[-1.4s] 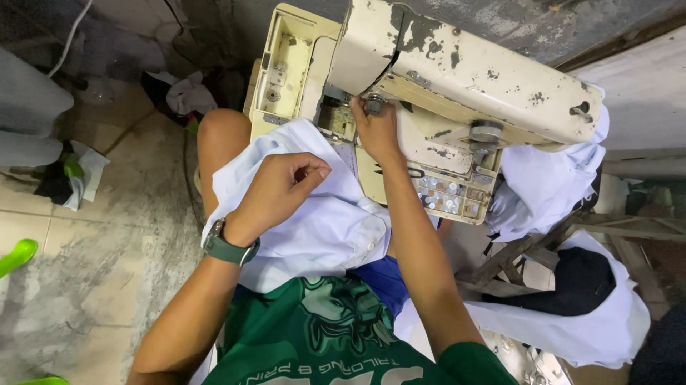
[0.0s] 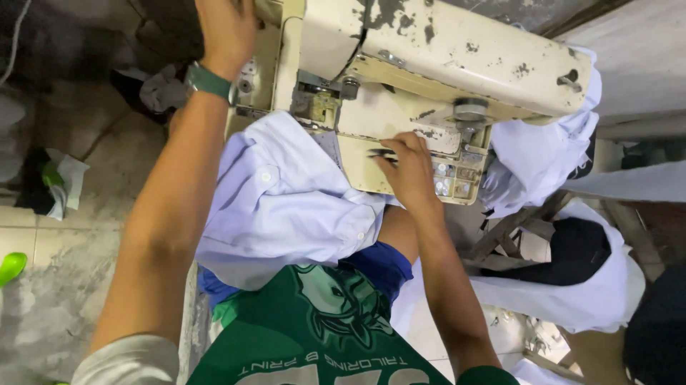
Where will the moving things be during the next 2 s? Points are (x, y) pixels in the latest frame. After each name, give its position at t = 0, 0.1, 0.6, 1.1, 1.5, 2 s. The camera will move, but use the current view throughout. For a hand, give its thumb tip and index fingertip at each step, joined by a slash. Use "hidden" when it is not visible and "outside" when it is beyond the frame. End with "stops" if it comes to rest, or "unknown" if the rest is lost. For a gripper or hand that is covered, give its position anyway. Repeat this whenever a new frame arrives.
black thread snips: (388, 155) (389, 153) (376, 102) (313, 27) (310, 25) hidden
left hand: (244, 7)/(243, 8) (260, 36)/(270, 29) (290, 69)/(297, 41) (281, 65)/outside (281, 63)/outside (284, 65)/outside
right hand: (377, 157)/(382, 140) (379, 159)/(386, 144) (391, 100)/(382, 115) (405, 8)/(398, 23) (405, 63)/(401, 63) (396, 46)/(398, 34)

